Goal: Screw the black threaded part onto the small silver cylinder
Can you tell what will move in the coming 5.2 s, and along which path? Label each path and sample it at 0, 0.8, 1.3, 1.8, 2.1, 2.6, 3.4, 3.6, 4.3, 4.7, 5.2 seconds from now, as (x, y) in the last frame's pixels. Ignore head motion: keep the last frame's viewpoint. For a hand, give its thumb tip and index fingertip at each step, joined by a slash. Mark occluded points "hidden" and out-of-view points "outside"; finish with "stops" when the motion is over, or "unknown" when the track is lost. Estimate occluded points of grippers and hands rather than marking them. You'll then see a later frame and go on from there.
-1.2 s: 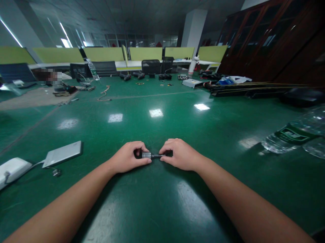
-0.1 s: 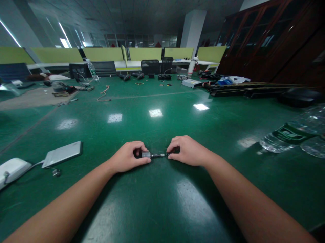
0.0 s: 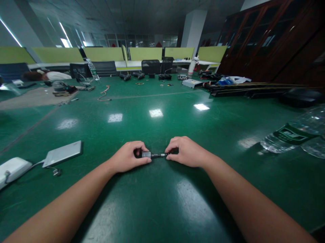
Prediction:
black threaded part: (169, 153) (157, 156) (158, 155) (156, 155) (156, 155) (158, 156) (159, 156) (160, 156) (163, 156) (166, 155) (171, 153)
right hand: (168, 157)/(165, 155) (162, 159)/(155, 153) (159, 160)/(155, 154) (155, 159)/(153, 156) (156, 158)/(153, 157) (157, 160)/(154, 157) (161, 160)/(156, 157) (161, 159)/(156, 156) (164, 159)/(160, 156) (167, 158)/(163, 155) (170, 156)/(166, 154)

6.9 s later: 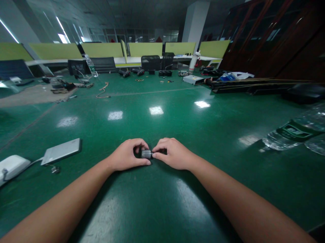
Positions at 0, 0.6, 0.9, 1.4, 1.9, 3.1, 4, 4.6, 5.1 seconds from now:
black threaded part: (155, 154) (156, 153) (156, 153) (157, 153) (157, 154) (162, 153) (166, 152) (156, 154) (156, 153)
right hand: (153, 155)/(151, 154) (153, 157)/(150, 155) (153, 157)/(151, 155) (155, 157)/(152, 155) (156, 158)/(153, 155) (162, 157)/(160, 155) (165, 156)/(161, 153) (162, 157)/(156, 151) (154, 157)/(152, 154)

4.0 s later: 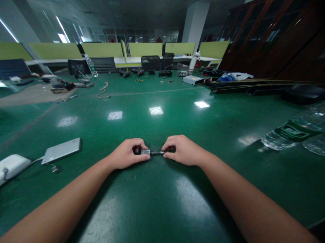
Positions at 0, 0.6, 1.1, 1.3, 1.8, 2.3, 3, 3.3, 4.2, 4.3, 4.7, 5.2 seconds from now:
black threaded part: (166, 152) (156, 153) (156, 152) (155, 154) (155, 152) (156, 152) (157, 152) (157, 152) (163, 152) (163, 152) (169, 149) (156, 152)
right hand: (165, 155)/(161, 153) (162, 156)/(156, 151) (154, 156)/(152, 154) (154, 157)/(152, 154) (152, 157)/(150, 154) (153, 156)/(151, 154) (155, 157)/(153, 154) (156, 157)/(153, 154) (162, 155)/(160, 152) (163, 155)/(160, 152) (167, 153)/(165, 151) (160, 156)/(154, 150)

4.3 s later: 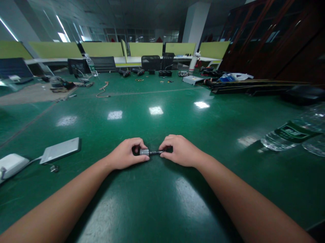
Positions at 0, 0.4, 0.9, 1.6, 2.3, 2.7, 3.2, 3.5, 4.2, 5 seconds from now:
black threaded part: (162, 152) (169, 149) (155, 152) (155, 153) (153, 153) (155, 153) (156, 153) (157, 153) (161, 153) (167, 151)
right hand: (162, 155)/(159, 152) (167, 154)/(164, 151) (159, 156)/(153, 150) (154, 157)/(152, 153) (150, 158)/(148, 155) (152, 158)/(150, 155) (155, 157)/(152, 155) (157, 157)/(154, 155) (160, 156)/(158, 154) (165, 155)/(163, 153)

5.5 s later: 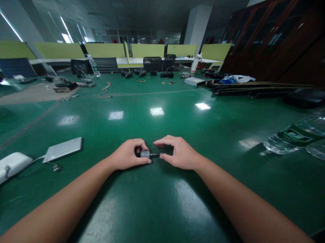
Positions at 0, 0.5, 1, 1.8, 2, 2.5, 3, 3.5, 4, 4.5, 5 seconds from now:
black threaded part: (154, 155) (155, 156) (156, 156) (157, 156) (157, 156) (160, 155) (162, 155) (164, 154) (170, 153) (156, 155) (156, 154)
right hand: (162, 156)/(153, 146) (161, 161)/(155, 153) (157, 161)/(152, 156) (155, 159)/(153, 158) (156, 159)/(154, 158) (160, 159)/(157, 157) (163, 158)/(160, 156) (164, 158)/(162, 155) (168, 156)/(167, 154) (165, 157)/(154, 149) (161, 158)/(156, 153)

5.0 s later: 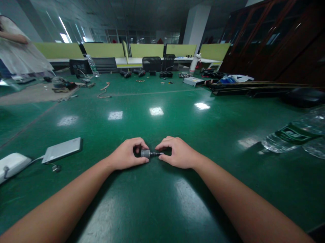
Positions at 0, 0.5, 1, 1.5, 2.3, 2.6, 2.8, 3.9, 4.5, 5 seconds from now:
black threaded part: (155, 153) (156, 155) (155, 154) (155, 154) (157, 155) (159, 155) (161, 154) (168, 152) (155, 155) (157, 156)
right hand: (161, 157)/(155, 152) (157, 158)/(155, 155) (153, 159)/(151, 156) (153, 158)/(150, 156) (158, 157)/(155, 155) (159, 157)/(157, 155) (161, 157)/(158, 155) (167, 155)/(164, 154) (156, 147)/(154, 145) (157, 160)/(155, 157)

